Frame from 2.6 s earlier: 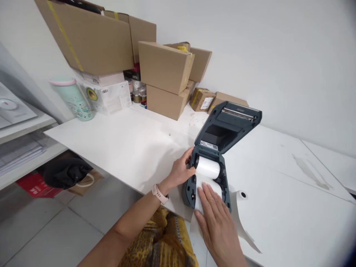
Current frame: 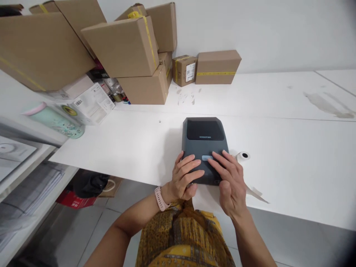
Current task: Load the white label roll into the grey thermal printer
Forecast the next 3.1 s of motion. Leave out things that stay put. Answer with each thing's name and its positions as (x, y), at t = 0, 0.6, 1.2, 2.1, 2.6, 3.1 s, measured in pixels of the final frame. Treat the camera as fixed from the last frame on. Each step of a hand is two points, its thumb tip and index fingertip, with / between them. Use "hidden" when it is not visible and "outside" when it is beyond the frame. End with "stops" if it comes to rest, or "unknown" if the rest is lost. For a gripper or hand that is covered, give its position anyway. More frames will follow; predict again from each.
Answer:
left hand: (196, 185)/(204, 173) (207, 195)/(203, 202) (190, 188)/(189, 202) (199, 174)/(184, 146) (195, 181)/(178, 154) (189, 178)/(178, 146)
right hand: (224, 182)/(210, 159) (227, 183)/(210, 157) (217, 173)/(205, 157) (229, 184)/(222, 154) (233, 176)/(232, 157) (231, 173)/(238, 146)

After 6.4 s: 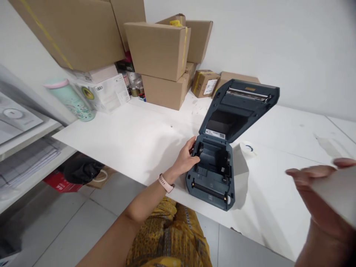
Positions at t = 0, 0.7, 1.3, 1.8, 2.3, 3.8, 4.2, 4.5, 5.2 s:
grey thermal label printer: (217, 152) (217, 152) (217, 152) (217, 152) (215, 157) (215, 168) (215, 166) (215, 166) (224, 163)
narrow white paper roll: hidden (216, 168) (207, 163) stops
left hand: (199, 160)/(197, 136) (200, 160)/(198, 139) (202, 160)/(198, 140) (209, 182)/(195, 149) (206, 197)/(183, 158) (205, 200)/(203, 222) (196, 201)/(197, 221) (174, 188)/(183, 190) (195, 175)/(189, 147)

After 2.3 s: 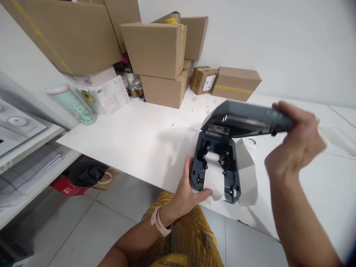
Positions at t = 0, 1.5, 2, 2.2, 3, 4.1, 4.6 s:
grey thermal label printer: (219, 152) (219, 162) (220, 160) (220, 160) (228, 157) (218, 143) (218, 143)
left hand: (212, 191)/(187, 155) (212, 194)/(211, 216) (202, 196)/(205, 216) (180, 184)/(189, 186) (201, 170)/(192, 143) (203, 153)/(198, 130) (202, 153)/(197, 131)
right hand: (241, 138)/(233, 132) (236, 197)/(226, 180) (232, 184)/(221, 172) (224, 175)/(219, 175) (264, 185)/(267, 151) (215, 155)/(209, 154) (210, 159)/(209, 155)

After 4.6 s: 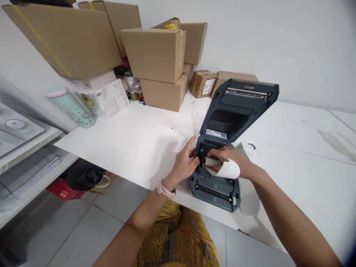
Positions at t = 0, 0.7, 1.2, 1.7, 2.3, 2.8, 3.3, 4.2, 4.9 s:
grey thermal label printer: (220, 148) (220, 148) (220, 148) (220, 148) (220, 148) (220, 148) (217, 147) (232, 174) (217, 180)
wide white label roll: (250, 149) (250, 149) (251, 150) (234, 155) (212, 161) (210, 158) (216, 168) stops
narrow white paper roll: (215, 163) (262, 183) stops
left hand: (200, 158)/(195, 135) (198, 158)/(196, 138) (199, 159)/(199, 137) (199, 159)/(198, 138) (196, 160)/(197, 137) (196, 159)/(196, 137) (197, 158)/(202, 145) (223, 242)/(228, 213) (200, 231)/(195, 228)
right hand: (208, 165)/(208, 160) (256, 186)/(261, 178) (247, 158)/(247, 144) unknown

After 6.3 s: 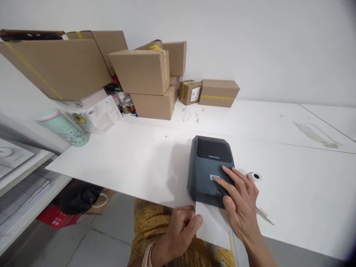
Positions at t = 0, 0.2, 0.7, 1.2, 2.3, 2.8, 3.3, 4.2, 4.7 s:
grey thermal label printer: (211, 170) (211, 170) (213, 172) (221, 161) (207, 151) stops
wide white label roll: (210, 171) (210, 171) (210, 171) (210, 171) (205, 159) (247, 159) (235, 153) (231, 153) (231, 153)
narrow white paper roll: (255, 177) (255, 177) (255, 177) (255, 177) (255, 177) (255, 177) (255, 177) (226, 170) (211, 167)
left hand: (203, 216)/(191, 234) (184, 199)/(189, 195) (205, 201)/(186, 167) (190, 160)/(187, 140) (198, 156)/(187, 133) (200, 155)/(187, 133) (198, 156)/(188, 134) stops
right hand: (227, 195)/(215, 180) (220, 190)/(212, 182) (235, 205)/(234, 182) (257, 177)/(255, 142) (201, 167)/(199, 151) (246, 165)/(235, 138) (231, 157)/(234, 145) unknown

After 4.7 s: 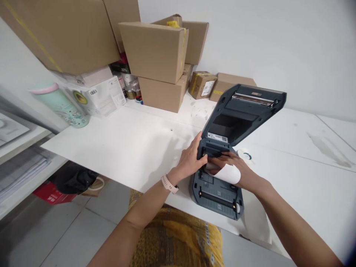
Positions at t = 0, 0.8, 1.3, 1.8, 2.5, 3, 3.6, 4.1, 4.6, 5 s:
grey thermal label printer: (221, 154) (221, 154) (221, 154) (221, 154) (221, 154) (222, 154) (226, 172) stops
left hand: (207, 156)/(203, 131) (209, 156)/(202, 132) (213, 158)/(202, 130) (212, 157)/(203, 131) (215, 160)/(204, 135) (204, 146)/(196, 135) (217, 211)/(207, 198) (224, 223)/(212, 183) (209, 212)/(204, 179) (185, 194)/(185, 183)
right hand: (210, 170)/(207, 165) (208, 211)/(209, 192) (211, 211)/(210, 196) (216, 212)/(209, 198) (223, 223)/(224, 202) (305, 82)/(267, 85) (251, 209)/(247, 190) (249, 212)/(236, 194) (254, 208)/(233, 194) (239, 200)/(222, 186)

